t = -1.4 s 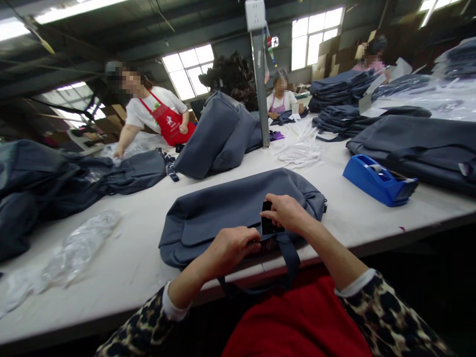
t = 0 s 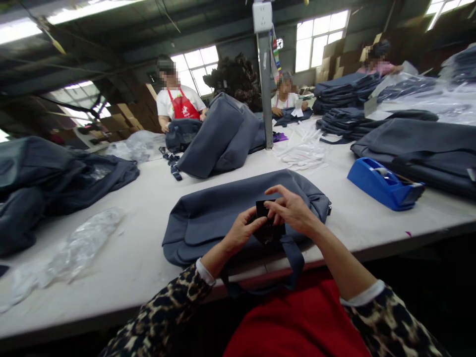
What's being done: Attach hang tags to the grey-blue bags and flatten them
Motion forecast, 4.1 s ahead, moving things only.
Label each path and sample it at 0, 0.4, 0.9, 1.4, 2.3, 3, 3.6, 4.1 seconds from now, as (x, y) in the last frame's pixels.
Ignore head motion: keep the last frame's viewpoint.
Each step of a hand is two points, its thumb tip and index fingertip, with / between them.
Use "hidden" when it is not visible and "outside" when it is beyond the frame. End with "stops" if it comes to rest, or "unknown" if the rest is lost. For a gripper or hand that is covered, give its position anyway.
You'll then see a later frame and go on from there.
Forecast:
bunch of black and white hang tags: (268, 220) (269, 220) (273, 227) (274, 215) (275, 221) (274, 219) (274, 248) (275, 248)
left hand: (269, 219)/(271, 209) (264, 219)/(266, 211) (268, 224)/(269, 220) (260, 216)/(257, 217) (270, 206)/(269, 213) (267, 248)/(268, 229) (265, 250)/(266, 236) (267, 254)/(274, 248)
right hand: (266, 202)/(267, 196) (274, 214)/(270, 223) (271, 238)/(267, 231) (288, 214)/(287, 219) (278, 214)/(284, 205) (275, 211)/(276, 207) (291, 272)/(278, 250) (296, 262)/(277, 244)

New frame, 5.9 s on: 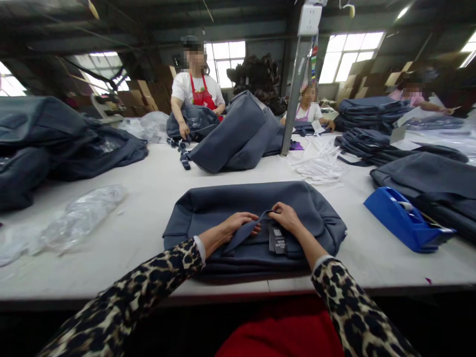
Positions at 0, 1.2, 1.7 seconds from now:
grey-blue duffel bag: (254, 224) (262, 223) (227, 220)
bunch of black and white hang tags: (277, 239) (279, 238) (268, 225)
left hand: (261, 217)/(264, 220) (270, 252)/(278, 231) (266, 239)/(273, 223)

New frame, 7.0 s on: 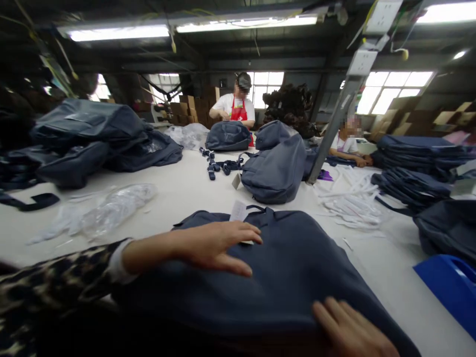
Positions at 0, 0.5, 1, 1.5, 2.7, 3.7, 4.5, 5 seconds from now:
grey-blue duffel bag: (260, 273) (262, 264) (293, 290) (298, 280) (298, 283) (282, 290) (285, 286) (255, 285)
left hand: (248, 278)/(265, 246) (223, 269)/(223, 265) (216, 290)/(222, 284) (217, 289)/(221, 292) (190, 321)/(216, 307) outside/(252, 336) (214, 319)/(246, 314) (355, 285)/(356, 268)
right hand: (320, 302)/(308, 292) (343, 292)/(339, 285) (374, 346)/(371, 322) (383, 349)/(376, 356) outside/(354, 337) outside/(333, 349) outside/(317, 330) outside/(303, 335)

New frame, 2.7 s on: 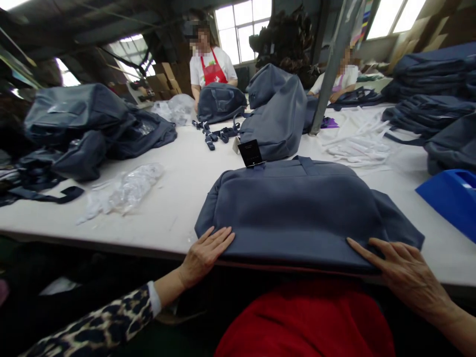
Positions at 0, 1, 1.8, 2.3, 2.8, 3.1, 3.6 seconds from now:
grey-blue duffel bag: (301, 211) (278, 216) (277, 208) (254, 216) (266, 213) (296, 205) (280, 206)
left hand: (218, 249)/(235, 238) (254, 265)/(267, 251) (235, 244)/(259, 237) (352, 201)/(354, 190) (340, 205)/(343, 189) (366, 236)/(379, 208) (358, 261)/(402, 239)
right hand: (383, 258)/(351, 241) (348, 270)/(333, 250) (335, 253)/(319, 239) (320, 261)/(308, 245) (429, 242)/(431, 223) (420, 247)/(401, 224) (382, 242)/(375, 228)

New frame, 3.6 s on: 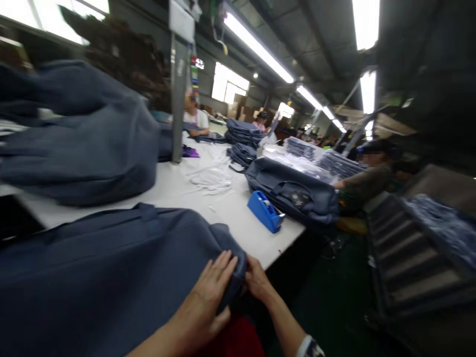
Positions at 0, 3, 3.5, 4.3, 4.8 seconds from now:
grey-blue duffel bag: (123, 278) outside outside (82, 341) (96, 315)

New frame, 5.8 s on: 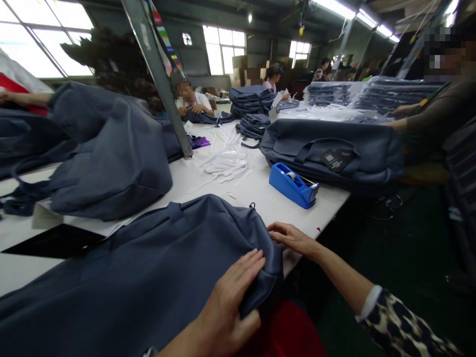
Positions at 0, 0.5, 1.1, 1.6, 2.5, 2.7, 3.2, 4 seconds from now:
grey-blue duffel bag: (152, 278) (151, 278) (102, 317) (106, 322) (123, 294) (131, 297) (145, 304) (226, 222)
left hand: (244, 310)/(268, 262) (251, 309)/(259, 249) outside outside outside outside outside (166, 287)/(179, 273)
right hand: (267, 234)/(265, 236) (276, 248)/(264, 237) (267, 311)/(258, 309) (229, 243)/(238, 252) (232, 236)/(236, 251) (234, 241)/(240, 259) (243, 263)/(252, 280) (261, 338)/(266, 331)

